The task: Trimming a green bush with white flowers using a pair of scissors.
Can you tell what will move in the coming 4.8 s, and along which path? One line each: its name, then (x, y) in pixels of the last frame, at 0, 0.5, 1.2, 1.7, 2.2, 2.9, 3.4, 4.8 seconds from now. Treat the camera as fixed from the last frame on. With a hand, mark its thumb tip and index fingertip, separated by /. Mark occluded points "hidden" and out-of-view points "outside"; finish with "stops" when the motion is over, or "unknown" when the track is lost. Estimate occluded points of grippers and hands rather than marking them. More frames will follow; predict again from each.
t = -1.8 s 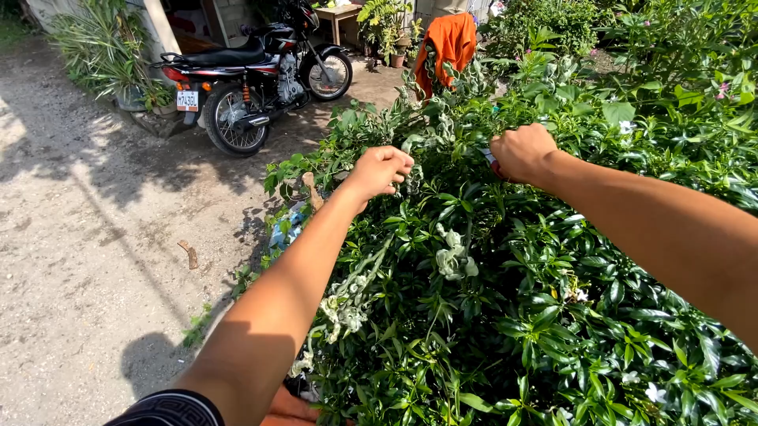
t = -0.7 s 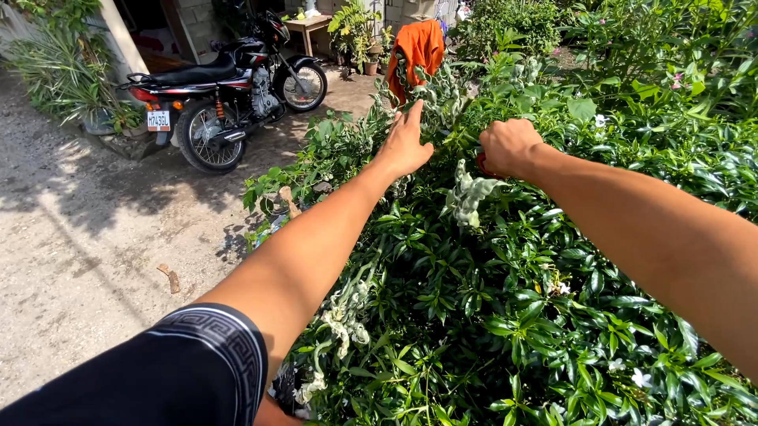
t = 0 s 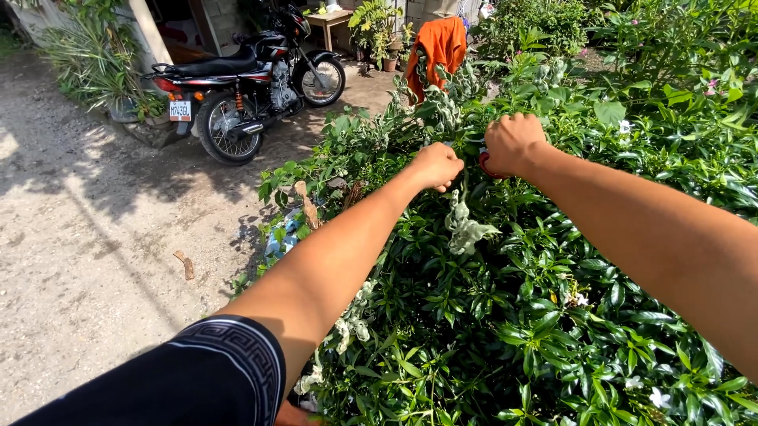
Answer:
red-handled scissors: (484, 159) (491, 167) (535, 152) (484, 156) (490, 148) (450, 173) (415, 161) (426, 171)
wilted stem with grey-green curled leaves: (463, 222) (456, 211) (410, 199) (376, 216) (345, 232) (339, 295) stops
long wilted stem with whitish curled leaves: (353, 319) (353, 319) (353, 319) (353, 319) (353, 319) (297, 291) (256, 161) (259, 187)
left hand: (460, 163)/(456, 172) (471, 178)/(451, 184) (447, 168)/(435, 178) (442, 170)/(431, 180) (352, 172)/(342, 161) (364, 191)/(361, 199) (366, 173)/(359, 183) (348, 179)/(345, 190)
right hand: (491, 157)/(507, 139) (498, 157)/(509, 155) (551, 172)/(555, 133) (498, 177)/(498, 137) (498, 138)/(505, 143) (471, 185)/(462, 157) (433, 165)/(433, 151) (437, 180)/(442, 173)

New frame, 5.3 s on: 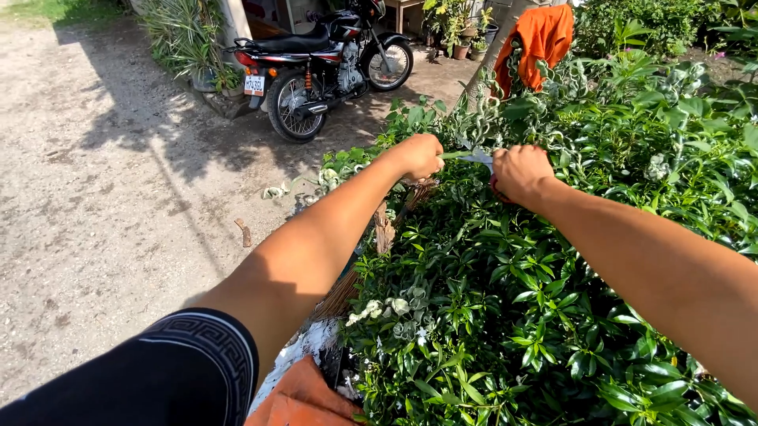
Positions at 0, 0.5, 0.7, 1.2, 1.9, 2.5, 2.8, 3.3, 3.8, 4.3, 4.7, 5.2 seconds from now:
red-handled scissors: (488, 162) (504, 163) (520, 169) (525, 181) (501, 224) (484, 193) (488, 199) (506, 185) (607, 204) (577, 266) (538, 276) (608, 255)
wilted stem with grey-green curled leaves: (403, 303) (403, 303) (403, 303) (403, 303) (372, 193) (379, 179) (377, 184) (298, 262) hidden hidden hidden hidden
long wilted stem with whitish curled leaves: (332, 179) (340, 229) (317, 222) (267, 284) hidden hidden hidden hidden hidden hidden hidden hidden
left hand: (442, 164)/(434, 167) (366, 198)/(366, 203) (322, 233)/(319, 226) (282, 239)/(283, 240) (419, 192)/(417, 193) (430, 181)/(442, 179) (428, 188)/(438, 185) (317, 235)/(320, 232) (296, 290)/(288, 286) (490, 270)/(506, 221) (494, 242)/(496, 238) (344, 238)/(350, 234)
right hand: (505, 168)/(513, 160) (512, 177)/(514, 171) (512, 181)/(523, 183) (521, 184)/(524, 197) (503, 214)/(497, 241) (484, 171)/(472, 205) (477, 189)/(480, 199) (509, 184)/(492, 196) (593, 232)/(600, 216) (604, 305)/(592, 246) (549, 285)/(546, 263) (630, 280)/(615, 248)

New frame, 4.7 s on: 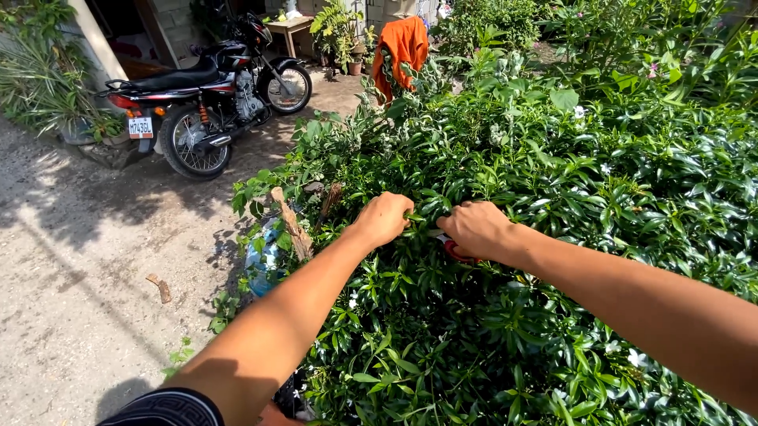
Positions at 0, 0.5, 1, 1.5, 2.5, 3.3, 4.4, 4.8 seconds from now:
red-handled scissors: (448, 241) (490, 207) (535, 223) (487, 273) (458, 257) (406, 273) (370, 302) (365, 293)
left hand: (406, 221)/(407, 217) (271, 251)/(277, 247) (446, 291)/(468, 244) (418, 254)/(433, 247) (294, 244)/(304, 238) (363, 272)/(373, 266) (338, 305)/(341, 301) (326, 277)/(332, 271)
right hand: (457, 246)/(452, 229) (508, 222)/(494, 200) (575, 236)/(529, 203) (487, 267)/(471, 243) (502, 265)/(470, 240) (430, 281)/(415, 258) (395, 315)/(378, 285) (383, 296)/(382, 295)

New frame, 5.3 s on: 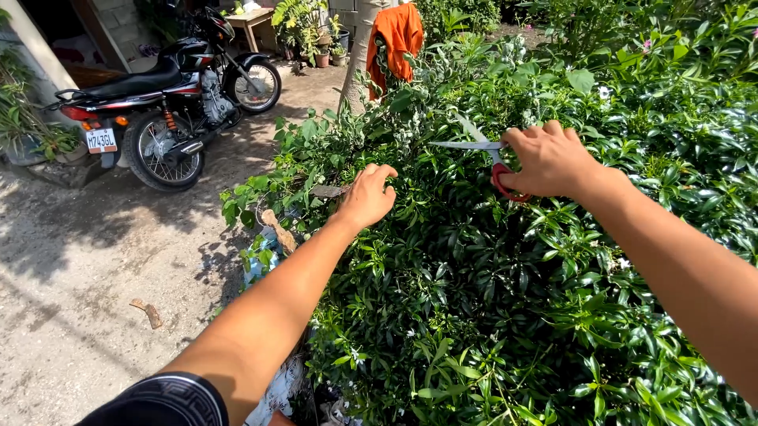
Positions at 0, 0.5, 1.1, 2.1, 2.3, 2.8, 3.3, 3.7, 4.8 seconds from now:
red-handled scissors: (494, 148) (548, 142) (494, 140) (477, 136) (485, 128) (470, 116) (424, 97) (274, 214) (509, 117)
short pale green sprig: hidden hidden hidden hidden hidden (463, 102) (423, 67) (115, 145) hidden
left hand: (390, 189)/(394, 175) (433, 158)/(435, 142) (427, 138)/(427, 121) (414, 155)/(420, 153) (410, 158)/(417, 156) (392, 169)/(398, 167) (436, 223)/(443, 228) (457, 243)/(454, 251) (459, 202)/(467, 201)
right hand: (502, 178)/(507, 141) (563, 166)/(563, 139) (496, 153)/(502, 141) (478, 137)/(487, 140) (481, 135)/(474, 122) (478, 101)/(462, 111) (426, 99)/(413, 105) (266, 213)/(285, 202) (500, 138)/(537, 127)

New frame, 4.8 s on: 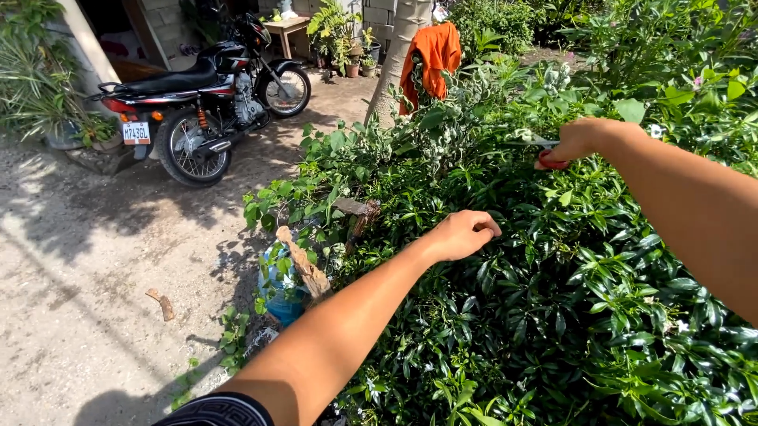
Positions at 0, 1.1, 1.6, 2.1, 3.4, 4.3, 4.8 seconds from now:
red-handled scissors: (547, 149) (534, 150) (535, 116) (552, 137) (616, 139) (730, 143) (681, 218)
left hand: (488, 234)/(497, 233) (494, 219)/(502, 215) (496, 220)/(502, 217) (492, 217)/(499, 214) (509, 222)/(515, 220) (555, 220)/(553, 204) (558, 200)/(554, 199)
right hand: (536, 170)/(576, 162) (532, 163)/(560, 152) (537, 124)/(552, 118) (546, 154)/(586, 135) (605, 150)/(634, 151) (723, 168)/(735, 146) (680, 243)/(689, 222)

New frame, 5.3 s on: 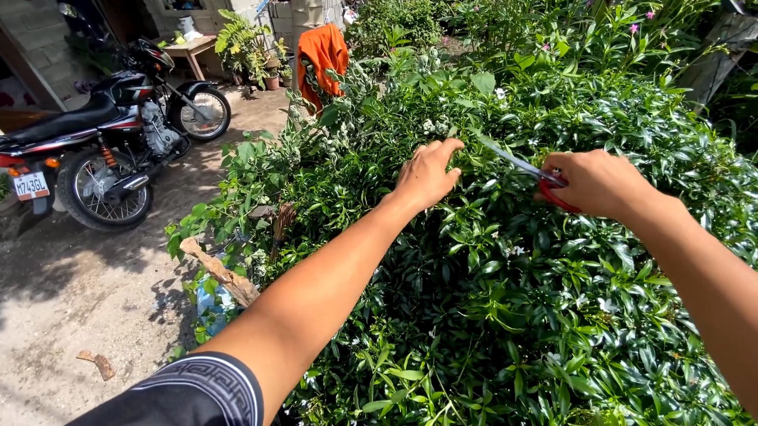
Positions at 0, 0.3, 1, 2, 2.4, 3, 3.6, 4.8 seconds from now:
red-handled scissors: (542, 176) (606, 197) (501, 211) (481, 200) (481, 203) (554, 209) (499, 220) (551, 212)
left hand: (459, 174)/(459, 146) (444, 170)/(445, 171) (459, 194)/(458, 180) (433, 172)/(437, 167) (436, 189)/(443, 180) (258, 306)/(257, 306) (445, 227)/(452, 207) (456, 225)/(455, 217)
right hand: (543, 194)/(549, 175) (605, 225)/(613, 185) (514, 226)/(503, 204) (489, 219)/(480, 190) (494, 218)/(488, 202) (548, 238)/(555, 206) (515, 240)/(505, 203) (584, 240)/(551, 202)

